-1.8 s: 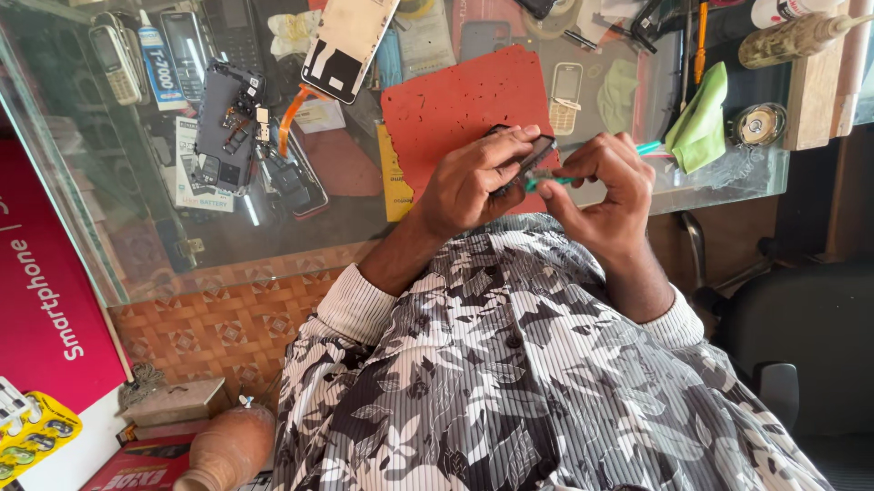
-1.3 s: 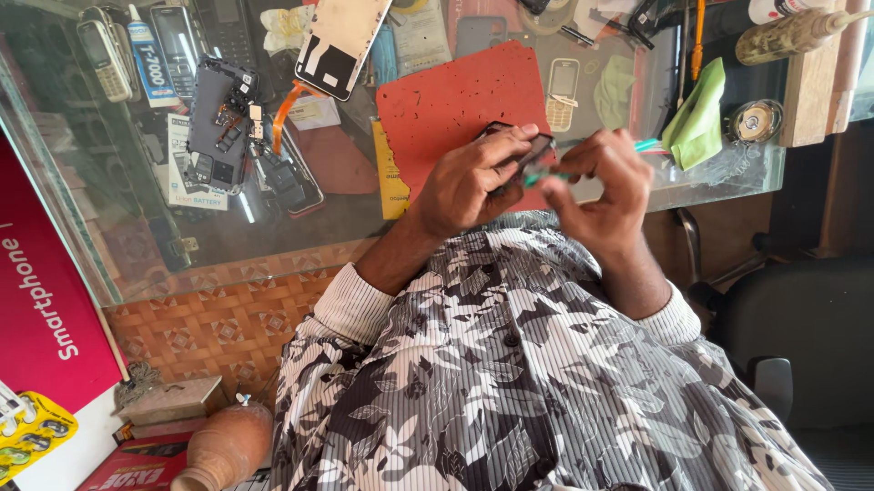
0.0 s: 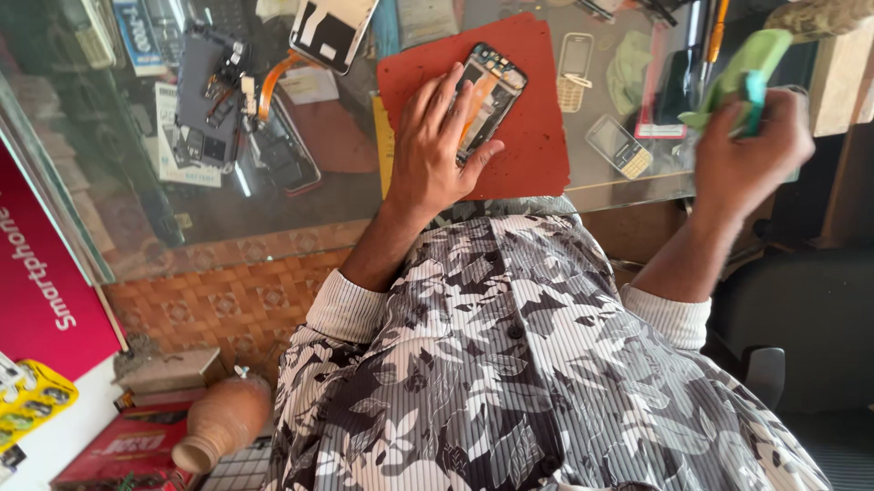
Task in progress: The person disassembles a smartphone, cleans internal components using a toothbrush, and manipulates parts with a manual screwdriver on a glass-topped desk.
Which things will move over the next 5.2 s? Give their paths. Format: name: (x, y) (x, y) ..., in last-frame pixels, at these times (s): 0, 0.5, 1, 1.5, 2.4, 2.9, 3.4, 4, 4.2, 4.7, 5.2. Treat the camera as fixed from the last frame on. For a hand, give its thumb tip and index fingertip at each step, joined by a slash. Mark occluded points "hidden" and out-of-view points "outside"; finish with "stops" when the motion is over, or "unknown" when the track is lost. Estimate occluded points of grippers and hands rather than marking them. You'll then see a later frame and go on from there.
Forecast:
opened smartphone chassis with orange flex cable: (481, 104) (465, 114) (439, 108) stops
teal toothbrush: (752, 105) (703, 104) (579, 123) (602, 127) (556, 130) (535, 142) (531, 184) (532, 146) (531, 170) (535, 171) (541, 176)
light green cloth: (740, 75) (595, 56) stops
small black phone speaker module: hidden hidden hidden (280, 83) (393, 133) (486, 183) (490, 181) (491, 186) (490, 179) (492, 178) (499, 172)
left hand: (503, 144)/(462, 79) (477, 181)/(422, 102) (439, 195)/(397, 169) (302, 91)/(273, 66) (390, 141)/(394, 120) (481, 168)/(499, 159) (481, 169)/(502, 161) (486, 173)/(507, 167) (480, 163)/(503, 160) (483, 167)/(505, 161) (488, 164)/(509, 156)
right hand: (739, 117)/(746, 110) (668, 87)/(695, 76) (583, 123)/(591, 116) (592, 108)/(601, 103) (573, 121)/(572, 118) (541, 130)/(544, 141) (525, 176)/(518, 187) (551, 143)/(549, 141) (532, 166)/(535, 179) (523, 169)/(548, 195) (527, 178)/(538, 195)

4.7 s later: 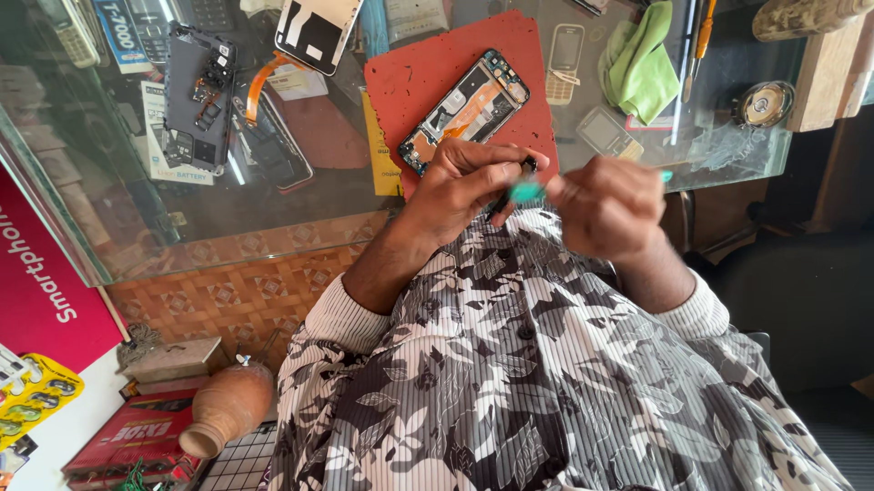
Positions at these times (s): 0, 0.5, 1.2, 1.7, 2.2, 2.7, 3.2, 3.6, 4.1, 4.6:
teal toothbrush: (590, 184) (584, 190) (632, 85) stops
small black phone speaker module: (518, 179) (524, 173) (502, 153) (511, 156) (504, 147) (533, 166) (539, 165) (542, 163) (522, 162) (534, 145)
left hand: (509, 168)/(531, 162) (514, 165)/(535, 156) (503, 143)/(514, 134) (507, 152)/(515, 140) (500, 140)/(508, 131) (528, 170)/(539, 149) (539, 175)/(548, 147) (542, 172)/(549, 146) (515, 162)/(525, 142) (528, 148)/(540, 113)
right hand: (553, 171)/(578, 198) (555, 180)/(567, 197) (580, 86)/(585, 82) (571, 87)/(588, 78) (578, 94)/(579, 84) (563, 155)/(565, 153) (557, 160)/(563, 161) (560, 157)/(572, 157) (598, 113)/(596, 111) (560, 142)/(562, 140)

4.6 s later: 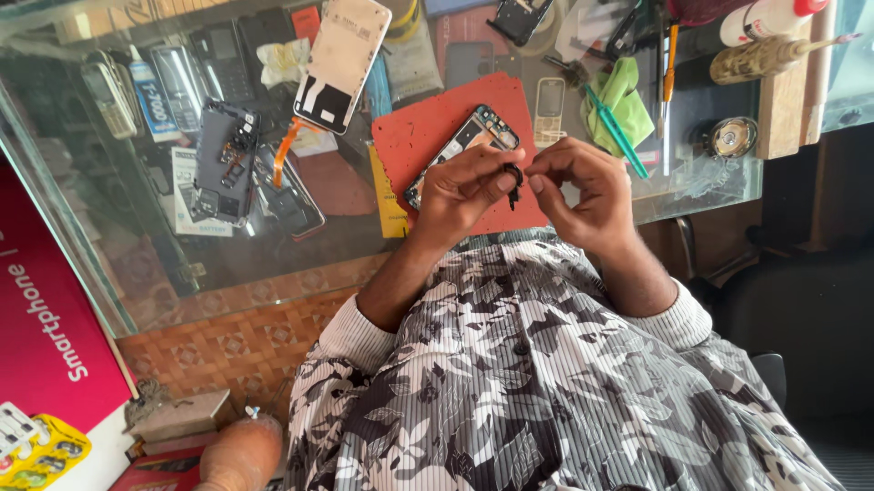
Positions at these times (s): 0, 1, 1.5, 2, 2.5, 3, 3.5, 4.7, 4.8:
teal toothbrush: (606, 120) (606, 120) (606, 120) (606, 120) (606, 120) (606, 120) (606, 120) (584, 121) (579, 121)
small black phone speaker module: (513, 181) (532, 174) (511, 170) (506, 182) (524, 189) (499, 170) (528, 176) (510, 168) (509, 165)
left hand: (509, 184)/(516, 154) (531, 179)/(537, 163) (503, 163)/(509, 146) (499, 171)/(513, 152) (523, 185)/(529, 160) (493, 167)/(499, 147) (524, 159)/(537, 145) (509, 165)/(518, 148) (507, 161)/(514, 145)
right hand: (536, 178)/(537, 176) (547, 169)/(559, 172) (562, 187)/(569, 186) (646, 117)/(634, 108) (540, 172)/(547, 166) (565, 176)/(559, 193) (605, 192)/(611, 191) (577, 147)/(599, 109) (587, 147)/(598, 112)

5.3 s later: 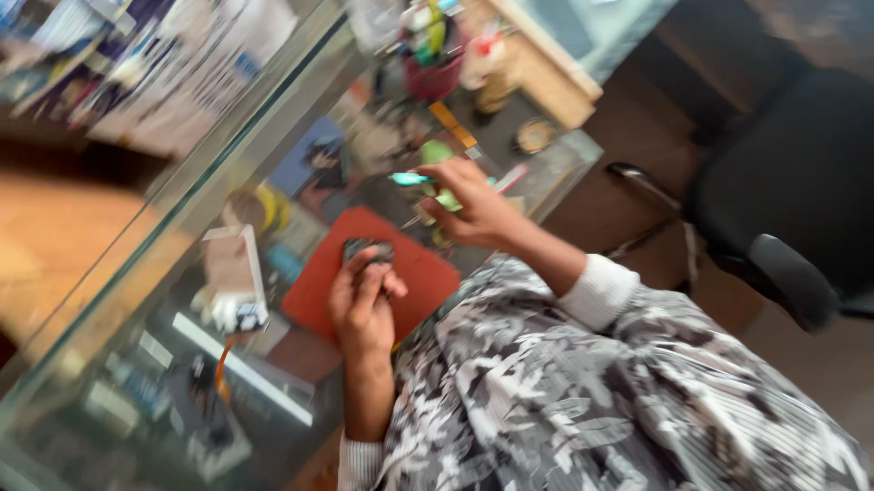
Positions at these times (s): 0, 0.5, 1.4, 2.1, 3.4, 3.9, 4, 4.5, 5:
teal toothbrush: (440, 179) (463, 221) (462, 235) (478, 232) (485, 231) (488, 228) (511, 219) (503, 233) (511, 222)
small black phone speaker module: (378, 271) (392, 291) (403, 287) (419, 276) (421, 275) (425, 277) (430, 275) (431, 290) (433, 283)
left hand: (371, 271)/(370, 251) (390, 272)/(398, 263) (409, 265)/(418, 261) (422, 258)/(431, 257) (429, 255)/(435, 257) (429, 257)/(438, 259) (423, 262)/(435, 264) (429, 262)/(440, 261) (434, 268)/(443, 266)
right hand: (428, 207)/(423, 180) (414, 312)/(437, 263) (421, 295)/(462, 262) (435, 294)/(476, 263) (439, 295)/(479, 261) (443, 284)/(475, 249) (449, 279)/(476, 239) (437, 306)/(456, 257) (442, 305)/(480, 262)

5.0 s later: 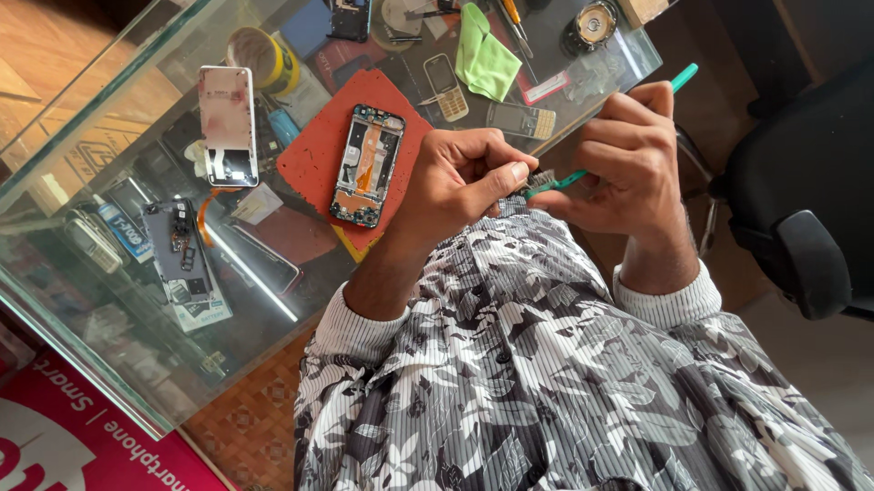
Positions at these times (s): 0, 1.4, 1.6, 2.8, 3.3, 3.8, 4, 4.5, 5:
teal toothbrush: (610, 143) (614, 95) (589, 93) (620, 75) (607, 86) (606, 84) (605, 84) (665, 29) (539, 87)
small black phone speaker module: (513, 188) (498, 135) (494, 139) (499, 122) (504, 119) (510, 117) (511, 121) (483, 171) (468, 190)
left hand: (521, 170)/(530, 172) (507, 145)/(510, 92) (499, 151)/(514, 83) (495, 127)/(506, 93) (490, 121)/(507, 105) (495, 120)/(509, 99) (498, 122)/(514, 100) (468, 178)/(490, 159) (518, 374)/(538, 356)
right hand: (520, 217)/(577, 179) (535, 151)/(580, 123) (517, 140)/(565, 112) (531, 137)/(581, 102) (510, 159)/(579, 124) (513, 157)/(582, 121) (512, 156)/(580, 119) (579, 54)/(637, 53) (513, 90)/(513, 90)

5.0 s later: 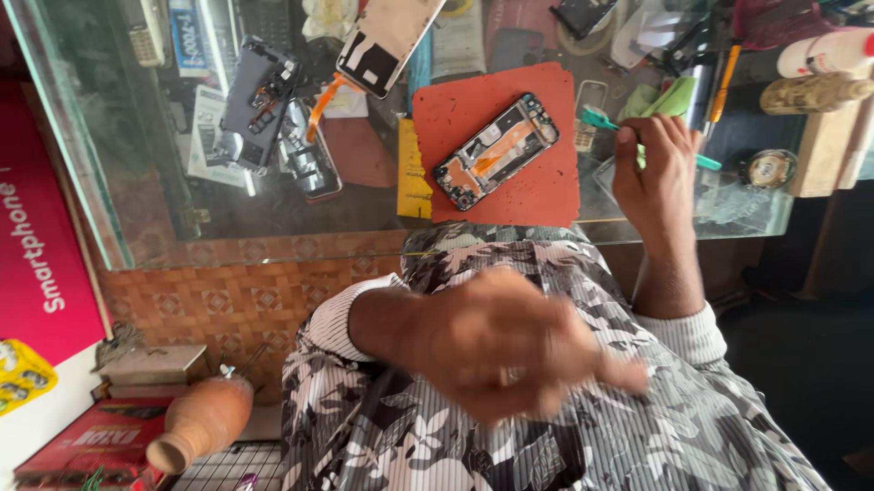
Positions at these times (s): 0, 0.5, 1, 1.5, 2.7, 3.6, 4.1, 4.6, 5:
teal toothbrush: (647, 140) (619, 119) (619, 119) (619, 119) (619, 119) (619, 119) (591, 111) (516, 122) (518, 105)
small black phone speaker module: (560, 191) (532, 199) (528, 198) (513, 216) (507, 164) (458, 106) (460, 109) (446, 105) (441, 99)
left hand: (572, 373)/(621, 364) (525, 189)/(541, 182) (519, 190)/(533, 182) (505, 197)/(520, 192) (500, 166)/(513, 151) (451, 110)/(457, 91) (454, 108)/(459, 92) (444, 102)/(451, 84) (434, 100)/(440, 83)
right hand: (622, 130)/(621, 130) (726, 151)/(757, 122) (719, 153)/(747, 120) (735, 153)/(763, 121) (693, 123)/(723, 75) (581, 147)/(582, 137) (588, 115)/(590, 84) (516, 138)/(490, 103) (515, 114)/(495, 69)

